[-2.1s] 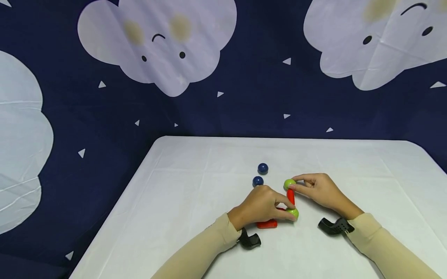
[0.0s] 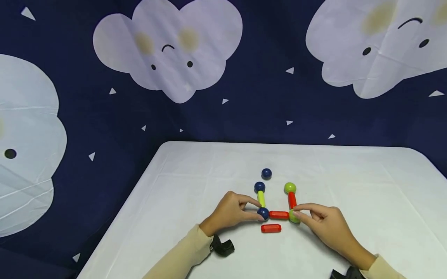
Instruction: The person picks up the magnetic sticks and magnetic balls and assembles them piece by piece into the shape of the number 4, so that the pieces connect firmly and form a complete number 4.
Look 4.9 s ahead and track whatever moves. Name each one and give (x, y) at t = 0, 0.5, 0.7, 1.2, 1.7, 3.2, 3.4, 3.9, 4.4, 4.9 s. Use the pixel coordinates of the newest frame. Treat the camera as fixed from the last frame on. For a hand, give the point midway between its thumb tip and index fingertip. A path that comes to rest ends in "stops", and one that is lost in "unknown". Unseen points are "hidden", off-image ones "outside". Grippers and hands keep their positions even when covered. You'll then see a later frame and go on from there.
red magnetic stick: (271, 229) (271, 229) (271, 229) (273, 229) (281, 238) (302, 229) stops
right hand: (295, 213) (278, 230) (276, 230) (278, 234) (286, 244) (306, 240) (302, 240) (301, 240) (302, 239) (302, 234)

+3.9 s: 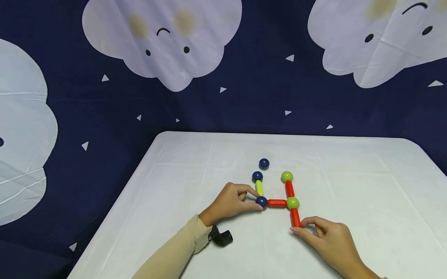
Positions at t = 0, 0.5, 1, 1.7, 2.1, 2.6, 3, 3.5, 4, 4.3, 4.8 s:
dark blue magnetic ball: (264, 164) (264, 164) (264, 164) (264, 164) (264, 164) (263, 164) (263, 164) (267, 167) (282, 194) (290, 214) (301, 242)
right hand: (298, 230) (299, 229) (299, 223) (273, 166) (265, 162) (263, 164) (264, 164) (268, 169) (283, 196) (291, 216) (302, 244)

